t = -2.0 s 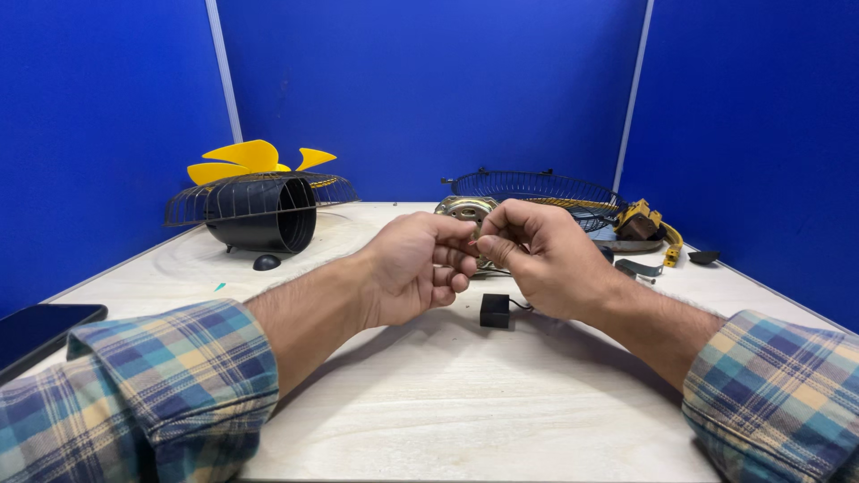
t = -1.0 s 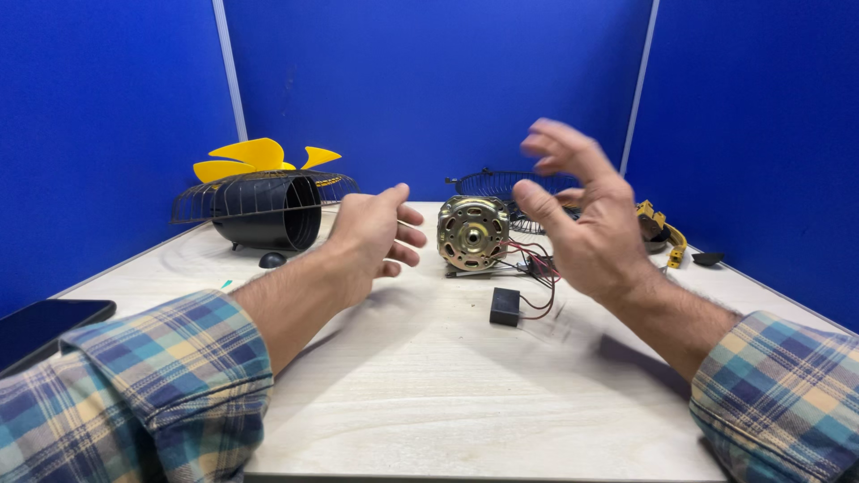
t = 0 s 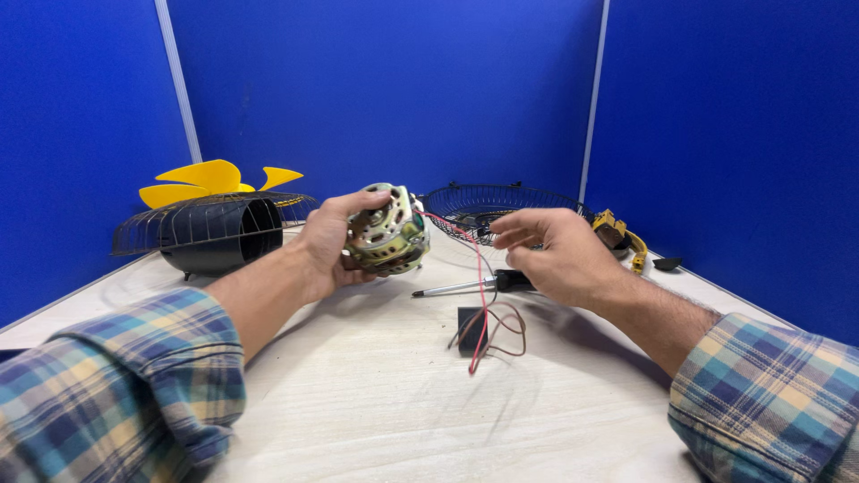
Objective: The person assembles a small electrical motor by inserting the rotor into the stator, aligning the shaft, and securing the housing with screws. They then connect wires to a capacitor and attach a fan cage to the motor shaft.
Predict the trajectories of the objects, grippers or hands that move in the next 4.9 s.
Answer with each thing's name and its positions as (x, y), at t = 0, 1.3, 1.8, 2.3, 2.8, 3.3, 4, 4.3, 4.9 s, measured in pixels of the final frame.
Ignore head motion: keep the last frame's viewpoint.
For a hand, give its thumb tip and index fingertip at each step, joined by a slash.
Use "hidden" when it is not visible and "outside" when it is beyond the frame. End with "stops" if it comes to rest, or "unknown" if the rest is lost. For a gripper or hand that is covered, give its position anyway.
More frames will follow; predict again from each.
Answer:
metal fan motor with shaft: (388, 231) (371, 264) (369, 277) (382, 276) (386, 278) (388, 272) (394, 275) (409, 273) (407, 273)
black wire fan grille with center hub ring: (497, 208) (497, 208) (497, 208) (497, 208) (497, 208) (497, 208) (497, 208) (497, 208) (492, 230)
black box capacitor with wires: (471, 331) (453, 307) hidden hidden hidden hidden hidden hidden hidden
left hand: (387, 201)/(394, 223) (323, 253)/(335, 239) (332, 259)/(342, 254) (305, 260)/(317, 245) (333, 251)/(319, 218) (323, 250)/(313, 247) (418, 179)/(395, 185) (442, 207)/(445, 195) (428, 231)/(429, 232)
right hand: (515, 253)/(495, 232) (459, 289)/(462, 251) (371, 309)/(389, 225) (383, 310)/(401, 227) (391, 311)/(405, 230) (390, 308)/(407, 219) (392, 305)/(410, 225) (392, 305)/(413, 234) (412, 305)/(409, 225)

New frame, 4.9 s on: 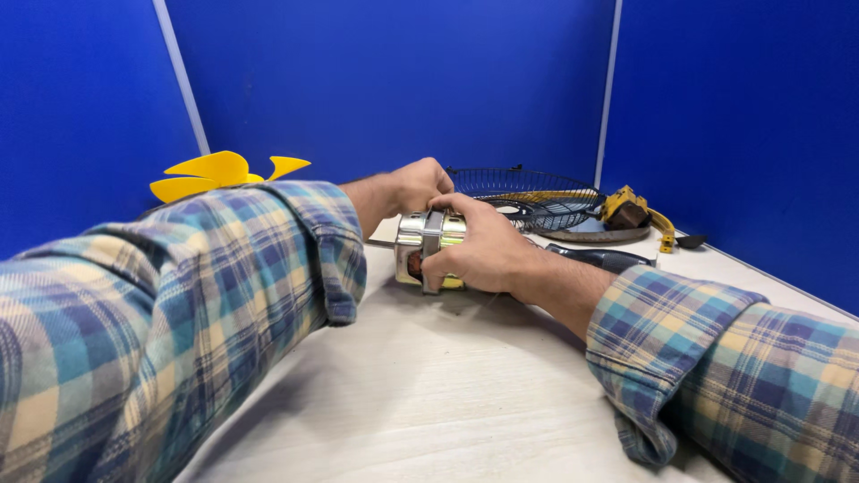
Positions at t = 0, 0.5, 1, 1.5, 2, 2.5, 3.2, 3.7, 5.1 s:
metal fan motor with shaft: (431, 250) (437, 248) (480, 197) (487, 193) (482, 201) (480, 206) (478, 214) (465, 213) (460, 227)
black wire fan grille with center hub ring: (517, 199) (459, 147) (371, 73) (368, 25) (438, 82) (547, 132) (528, 79) (395, 36) (500, 56)
left hand: (448, 212)/(449, 213) (419, 164)/(404, 171) (314, 86)/(321, 103) (285, 57)/(331, 26) (359, 89)/(409, 71) (506, 118)/(530, 110) (451, 82)/(495, 68) outside/(396, 6) (476, 133)/(483, 130)
right hand: (436, 284)/(430, 206) (438, 270)/(436, 207) (477, 197)/(494, 171) (490, 186)/(504, 175) (479, 199)/(498, 176) (457, 197)/(463, 191) (470, 210)/(483, 183) (460, 214)/(478, 178) (450, 232)/(465, 191)

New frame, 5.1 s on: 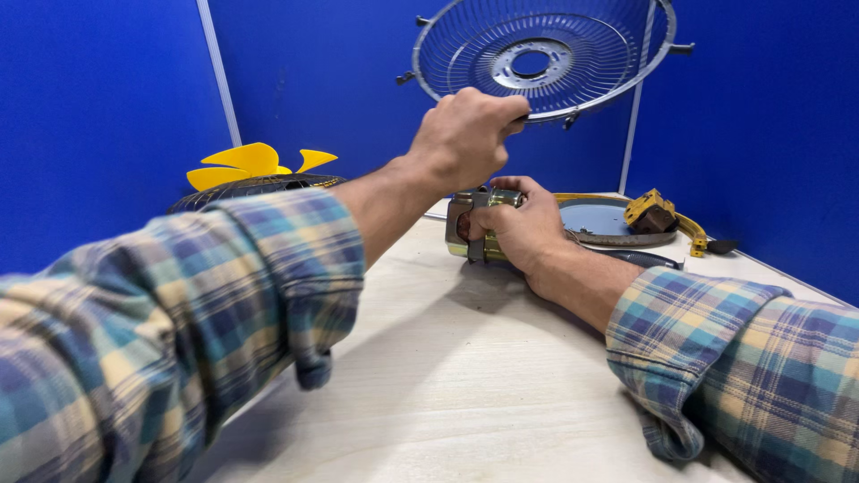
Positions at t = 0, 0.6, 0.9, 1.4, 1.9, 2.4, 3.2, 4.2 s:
metal fan motor with shaft: (483, 225) (470, 233) (464, 237) (465, 240) hidden hidden (471, 236) (536, 171)
black wire fan grille with center hub ring: (537, 56) (601, 173) (573, 190) (573, 190) (591, 199) (585, 200) (558, 151) (475, 132)
left hand: (506, 132)/(512, 130) (584, 185)/(585, 189) (533, 162)/(526, 158) (548, 208)/(550, 167) (567, 239)/(548, 217) (560, 230)/(546, 217) (553, 141)/(538, 142) (455, 25)/(472, 79)
right hand: (474, 230)/(490, 190) (446, 230)/(459, 203) (460, 245)/(468, 202) (459, 243)/(468, 203) (449, 225)/(463, 211) (452, 223)/(469, 217) (462, 241)/(477, 199) (531, 171)/(560, 136)

